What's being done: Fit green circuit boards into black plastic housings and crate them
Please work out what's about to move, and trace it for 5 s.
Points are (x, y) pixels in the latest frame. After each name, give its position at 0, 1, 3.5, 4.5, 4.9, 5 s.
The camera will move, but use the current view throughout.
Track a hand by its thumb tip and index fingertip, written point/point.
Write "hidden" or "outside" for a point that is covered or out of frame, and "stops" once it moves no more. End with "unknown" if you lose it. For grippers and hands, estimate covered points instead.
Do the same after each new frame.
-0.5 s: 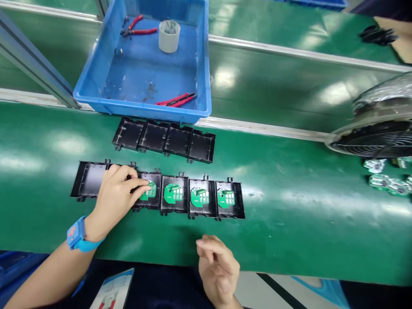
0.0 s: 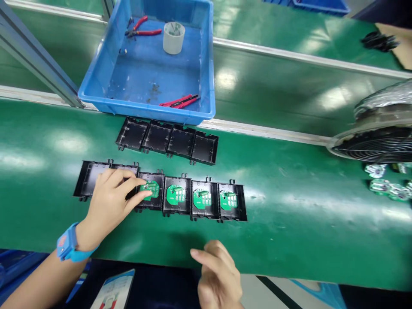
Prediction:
green circuit board: hidden (309, 208) (398, 236) (152, 292) hidden (45, 297)
left hand: (146, 191)/(143, 182) (141, 204)/(148, 195) (238, 247)/(252, 238) (163, 238)/(151, 208) (92, 282)/(130, 208) (78, 278)/(123, 196)
right hand: (201, 281)/(191, 247) (142, 220)/(148, 190) (411, 238)/(379, 241) (194, 256)/(183, 250) (117, 244)/(115, 238) (123, 228)/(117, 225)

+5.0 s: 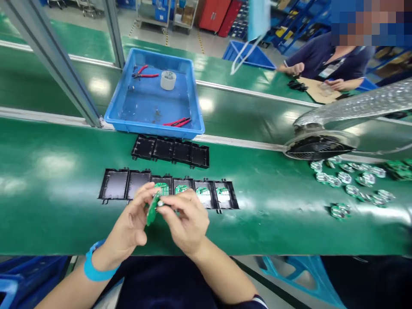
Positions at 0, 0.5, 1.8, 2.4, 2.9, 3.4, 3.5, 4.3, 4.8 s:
green circuit board: (153, 209) (141, 188) (144, 188) (144, 190) hidden hidden hidden hidden hidden
green circuit board: hidden (293, 214) (293, 214) (293, 214) (293, 214) (293, 214) (293, 214) (296, 214) (326, 232)
left hand: (139, 234)/(152, 188) (129, 203)/(131, 195) (134, 204)/(141, 187) (134, 201)/(141, 187) unknown
right hand: (163, 202)/(162, 196) (142, 181)/(143, 181) (137, 204)/(145, 187) (137, 202)/(145, 187) (132, 211)/(141, 193) (339, 240)/(316, 229) (339, 240)/(322, 230) (336, 241)/(323, 231) (352, 252)/(316, 233)

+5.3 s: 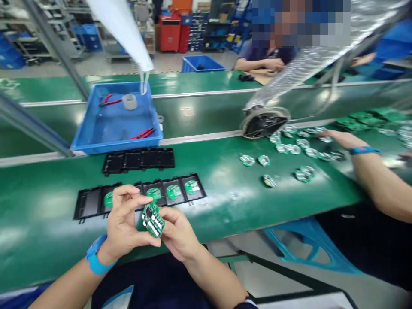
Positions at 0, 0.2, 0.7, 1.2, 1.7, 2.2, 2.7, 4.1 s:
green circuit board: (153, 220) (87, 218) (82, 218) (94, 220) (89, 252) (90, 209) (93, 204) (97, 202)
left hand: (160, 244)/(149, 201) (65, 242)/(93, 200) (62, 225)/(91, 212) (75, 227)/(98, 220) (91, 261)/(72, 240) (89, 232)/(46, 208) (90, 221)/(88, 213) (94, 222)/(90, 203)
right hand: (160, 225)/(150, 221) (107, 234)/(108, 220) (82, 231)/(76, 232) (96, 233)/(80, 232) (69, 249)/(84, 249) (89, 204)/(90, 203) (91, 198)/(96, 197) (89, 221)/(97, 204)

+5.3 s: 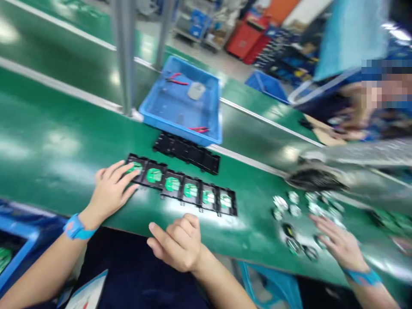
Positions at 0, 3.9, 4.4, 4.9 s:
green circuit board: (172, 183) outside outside hidden
green circuit board: (135, 169) outside outside hidden
black plastic housing: (135, 169) outside outside hidden
black plastic housing: (172, 183) outside outside hidden

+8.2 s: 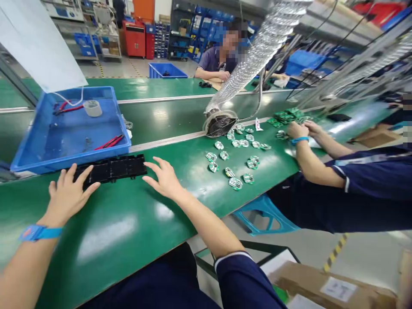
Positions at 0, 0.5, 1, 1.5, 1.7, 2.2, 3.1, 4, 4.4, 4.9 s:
green circuit board: (236, 183) (236, 183) (236, 183) (233, 181) (234, 182) (216, 189) (142, 217) (147, 192) stops
row of four black plastic housings: (109, 170) (102, 190) (112, 194) stops
right hand: (143, 179)/(144, 165) (119, 202)/(121, 185) (243, 187)/(236, 187) (239, 184)/(240, 187) (242, 185)/(240, 188) (228, 192)/(225, 196) (152, 212)/(150, 206) (149, 185)/(147, 185) (151, 183)/(147, 184) (152, 189)/(151, 181)

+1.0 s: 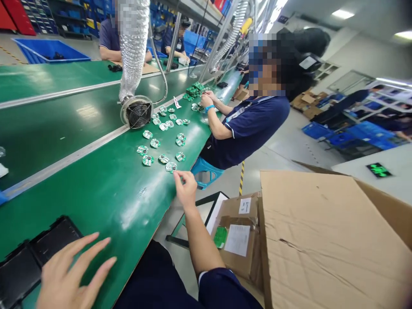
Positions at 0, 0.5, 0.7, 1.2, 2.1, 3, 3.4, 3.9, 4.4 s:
green circuit board: (171, 167) (172, 166) (172, 167) (152, 189) outside (59, 243) (59, 242) (60, 241) (64, 238)
right hand: (174, 174)/(170, 175) (174, 168)/(177, 170) (176, 168)/(177, 171) (160, 189)/(159, 194) outside (64, 233)/(62, 234) (68, 228)/(62, 232) (68, 238)/(61, 229) (69, 256)/(71, 236)

